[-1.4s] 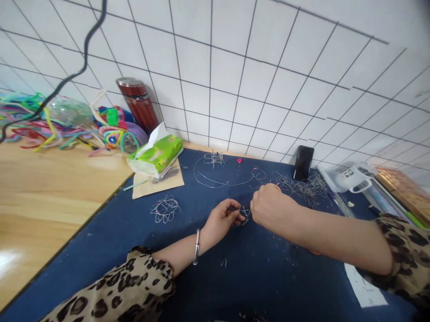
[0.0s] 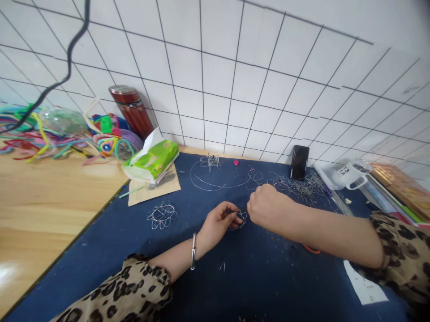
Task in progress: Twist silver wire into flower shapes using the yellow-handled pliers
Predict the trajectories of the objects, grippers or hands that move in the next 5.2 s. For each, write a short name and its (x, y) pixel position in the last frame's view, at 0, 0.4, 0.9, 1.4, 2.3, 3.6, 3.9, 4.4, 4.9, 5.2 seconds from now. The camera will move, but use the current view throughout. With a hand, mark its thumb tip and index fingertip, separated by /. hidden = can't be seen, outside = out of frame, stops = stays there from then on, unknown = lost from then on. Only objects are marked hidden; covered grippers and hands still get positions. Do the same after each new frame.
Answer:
yellow-handled pliers: (245, 212) (245, 211) (245, 205) (254, 209) (251, 210) (251, 214) (257, 209) (252, 211) (249, 213) (248, 212)

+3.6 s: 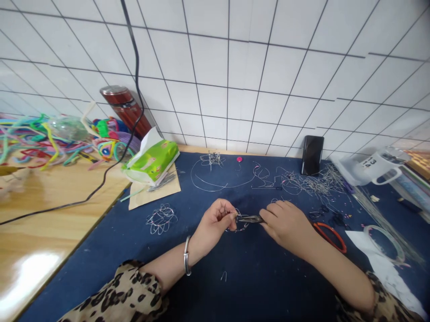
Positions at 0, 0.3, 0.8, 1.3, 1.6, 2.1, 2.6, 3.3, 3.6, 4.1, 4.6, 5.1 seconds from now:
yellow-handled pliers: (255, 219) (261, 213) (255, 216) (252, 217) (251, 217) (251, 217) (251, 218) (250, 218) (250, 217) (253, 217) (257, 214) (256, 214)
right hand: (264, 223)/(264, 219) (270, 216)/(268, 211) (263, 218)/(262, 213) (261, 221)/(260, 215) (259, 221)/(259, 216) (258, 223)/(258, 219) (258, 223)/(257, 218) (258, 225)/(256, 219) (258, 223)/(257, 218) (259, 221)/(257, 214) (262, 219)/(262, 213) (262, 218)/(262, 214)

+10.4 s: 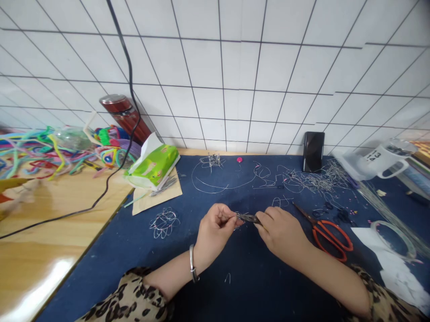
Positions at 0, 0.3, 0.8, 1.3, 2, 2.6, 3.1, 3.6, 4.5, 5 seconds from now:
yellow-handled pliers: (253, 219) (256, 220) (254, 220) (253, 221) (254, 221) (264, 210) (262, 214) (261, 217) (260, 215) (260, 213)
silver wire flower: (241, 220) (241, 219) (241, 219) (241, 220) (242, 221) (241, 221) (242, 224) (245, 228) stops
left hand: (237, 217)/(231, 216) (237, 217)/(232, 214) (237, 218)/(231, 215) (237, 220)/(232, 217) (238, 220)/(233, 218) (239, 215)/(234, 213) (239, 216)/(240, 210) (244, 220)/(245, 213) (246, 221)/(248, 216) (245, 220)/(246, 217)
right hand: (260, 224)/(258, 221) (260, 224)/(259, 223) (260, 224)/(258, 219) (261, 224)/(258, 219) (262, 224)/(259, 221) (266, 213)/(264, 209) (257, 219)/(255, 216) (255, 221)/(256, 225) (255, 219)/(254, 222) (255, 217)/(254, 221)

